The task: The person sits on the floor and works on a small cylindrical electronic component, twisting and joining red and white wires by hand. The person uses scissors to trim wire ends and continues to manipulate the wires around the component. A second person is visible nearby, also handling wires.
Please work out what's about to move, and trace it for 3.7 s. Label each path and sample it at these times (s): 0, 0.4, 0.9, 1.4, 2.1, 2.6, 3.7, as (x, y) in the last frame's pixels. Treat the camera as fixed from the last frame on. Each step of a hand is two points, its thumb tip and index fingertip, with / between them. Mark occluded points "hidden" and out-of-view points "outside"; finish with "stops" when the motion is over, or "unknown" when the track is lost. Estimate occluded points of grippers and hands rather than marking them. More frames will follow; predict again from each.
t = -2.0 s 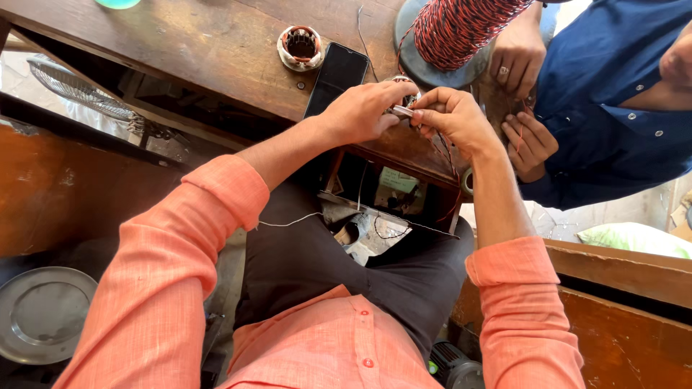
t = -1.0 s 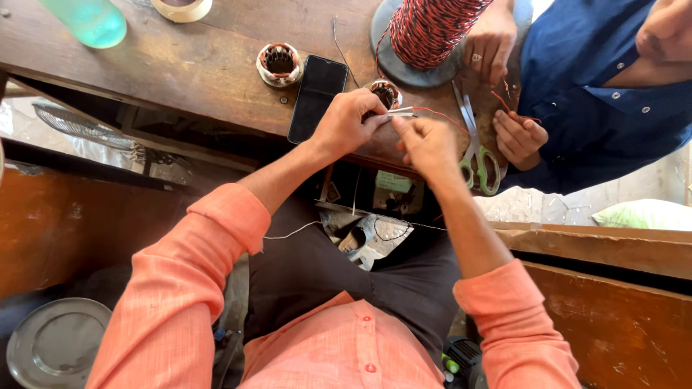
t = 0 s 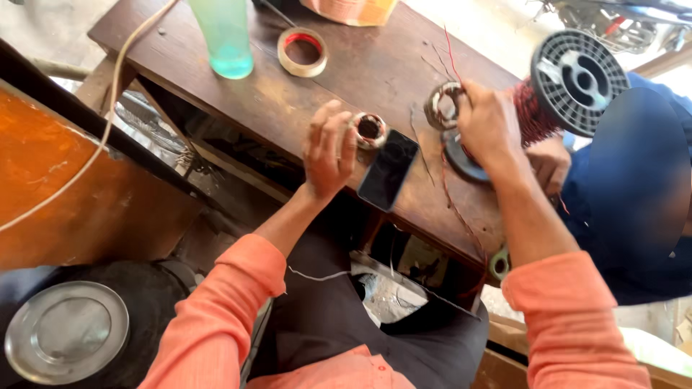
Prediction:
copper-wound stator with white sleeved leads: (444, 105) (377, 64) (391, 69) stops
copper-wound stator ring: (369, 131) (369, 131) (377, 135) (445, 204) stops
left hand: (354, 132)/(349, 115) (347, 134)/(329, 116) (347, 139)/(326, 115) (350, 246)/(340, 223) (414, 230)/(416, 232) (409, 249)/(410, 255) (367, 281)/(364, 278)
right hand: (462, 100)/(459, 93) (389, 57)/(388, 56) (386, 124)/(387, 116) (448, 190)/(446, 178) (428, 262)/(433, 259) (428, 225)/(420, 223) (572, 199)/(574, 203)

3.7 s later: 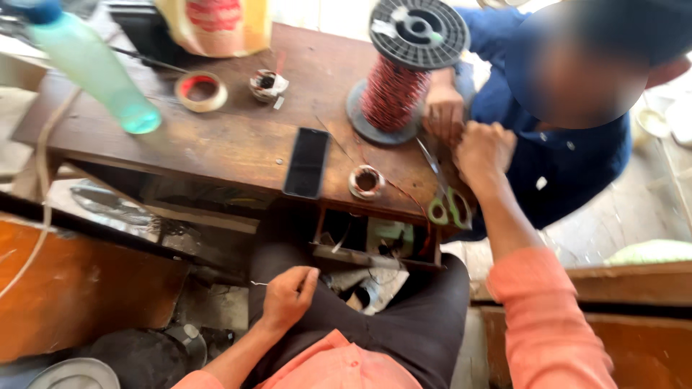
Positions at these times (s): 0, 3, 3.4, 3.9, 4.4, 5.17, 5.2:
short red wire: hidden hidden (366, 305) (400, 350) (384, 353) (342, 253) (341, 254)
left hand: (316, 273)/(315, 272) (345, 238)/(343, 231) (352, 322)/(355, 316) outside outside (359, 254)/(360, 248) (359, 255)/(360, 248)
right hand: (465, 139)/(469, 142) (386, 173)/(385, 172) (389, 179)/(388, 183) (431, 245)/(438, 235) (370, 231)/(366, 228) (364, 261)/(381, 241) (364, 261)/(380, 241)

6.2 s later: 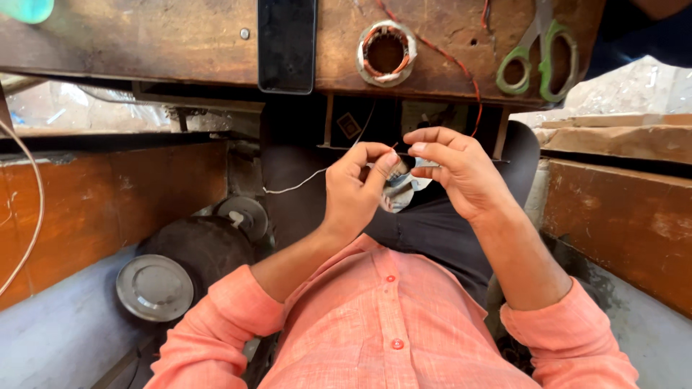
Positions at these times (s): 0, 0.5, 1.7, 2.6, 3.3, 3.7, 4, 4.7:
short red wire: (373, 164) (333, 169) (378, 220) (369, 198) (379, 180) (377, 176) (378, 172) (373, 174)
left hand: (392, 155)/(392, 152) (377, 165)/(380, 157) (376, 167)/(380, 172) (381, 171)/(384, 174) (402, 130)/(407, 135) (402, 128)/(405, 132) (402, 128)/(406, 133) (399, 130)/(400, 134)
right hand: (420, 148)/(413, 139) (392, 145)/(385, 140) (384, 150)/(382, 151) (394, 149)/(392, 144) (417, 171)/(407, 165) (414, 164)/(412, 167) (415, 147)/(413, 148) (415, 166)/(413, 169)

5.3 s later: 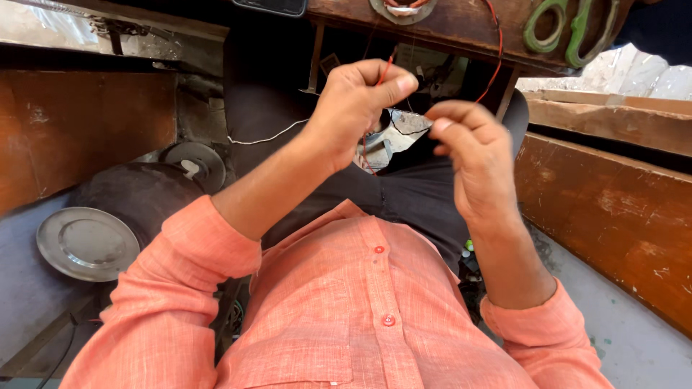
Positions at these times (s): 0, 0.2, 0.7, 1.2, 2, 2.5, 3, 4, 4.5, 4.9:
short red wire: (369, 124) (380, 126) (408, 102) (366, 112) (415, 107) (421, 106) (425, 103) (315, 81) (321, 83) (316, 90)
left hand: (407, 81)/(406, 88) (408, 123)/(401, 124) (401, 103)/(402, 103) (413, 111)/(421, 96) (403, 114)/(424, 96) (401, 117)/(420, 100) (401, 115)/(420, 99) (406, 125)/(417, 108) (409, 129)/(411, 115) (404, 132)/(410, 113)
right hand: (443, 123)/(438, 112) (454, 80)/(442, 64) (430, 115)/(471, 75) (427, 104)/(436, 97) (432, 108)/(426, 123) (428, 108)/(434, 104) (433, 108)/(422, 127) (423, 129)/(422, 123) (421, 124)/(422, 118) (422, 125)/(421, 118)

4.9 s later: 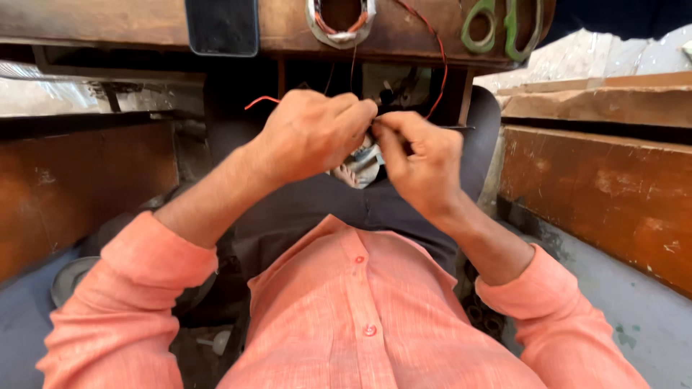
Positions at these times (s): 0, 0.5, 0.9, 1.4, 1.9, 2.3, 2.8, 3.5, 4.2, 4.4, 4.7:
short red wire: (270, 99) (333, 112) (348, 102) (347, 105) (349, 107) (295, 107) (271, 77) (279, 77) (295, 90) (357, 81) (357, 81)
left hand: (367, 127)/(366, 107) (355, 121)/(345, 97) (340, 116)/(347, 100) (341, 116)/(350, 102) (342, 119)/(352, 101) (249, 128)/(261, 116) (224, 62)/(236, 61) (221, 70)/(238, 60) (260, 60)/(250, 69) (363, 191)/(358, 147) (372, 201)/(374, 160)
right hand: (382, 116)/(378, 110) (381, 92)/(390, 59) (362, 107)/(367, 98) (363, 110)/(369, 102) (366, 108)/(372, 102) (359, 108)/(359, 105) (379, 91)/(372, 78) (357, 93)/(356, 85) (378, 66)/(368, 90) (436, 27)/(421, 30) outside

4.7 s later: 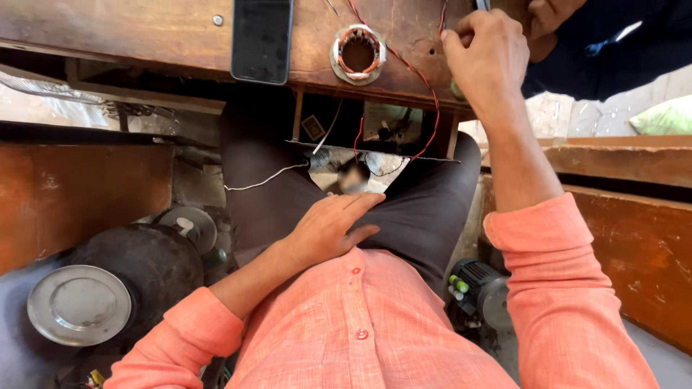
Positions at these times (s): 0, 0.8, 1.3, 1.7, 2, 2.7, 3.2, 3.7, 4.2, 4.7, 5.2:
short black wire: hidden (488, 51) (374, 92) (374, 187) (375, 294) (415, 330) (426, 322) (436, 313) (314, 105) (326, 106) (344, 136)
left hand: (375, 234)/(380, 197) (361, 211)/(362, 197) (371, 115)/(391, 114) (396, 226)/(412, 212) outside outside outside outside (329, 123)/(327, 115) (333, 121)/(336, 110) (341, 142)/(343, 128)
right hand: (446, 31)/(460, 34) (497, 31)/(497, 45) (388, 201)/(391, 200) (378, 167)/(374, 161) (362, 169)/(362, 166) (363, 168)/(361, 166) (362, 168)/(362, 165) (379, 163)/(380, 158) (366, 102)/(368, 93) (356, 110)/(358, 104) (362, 100)/(356, 103)

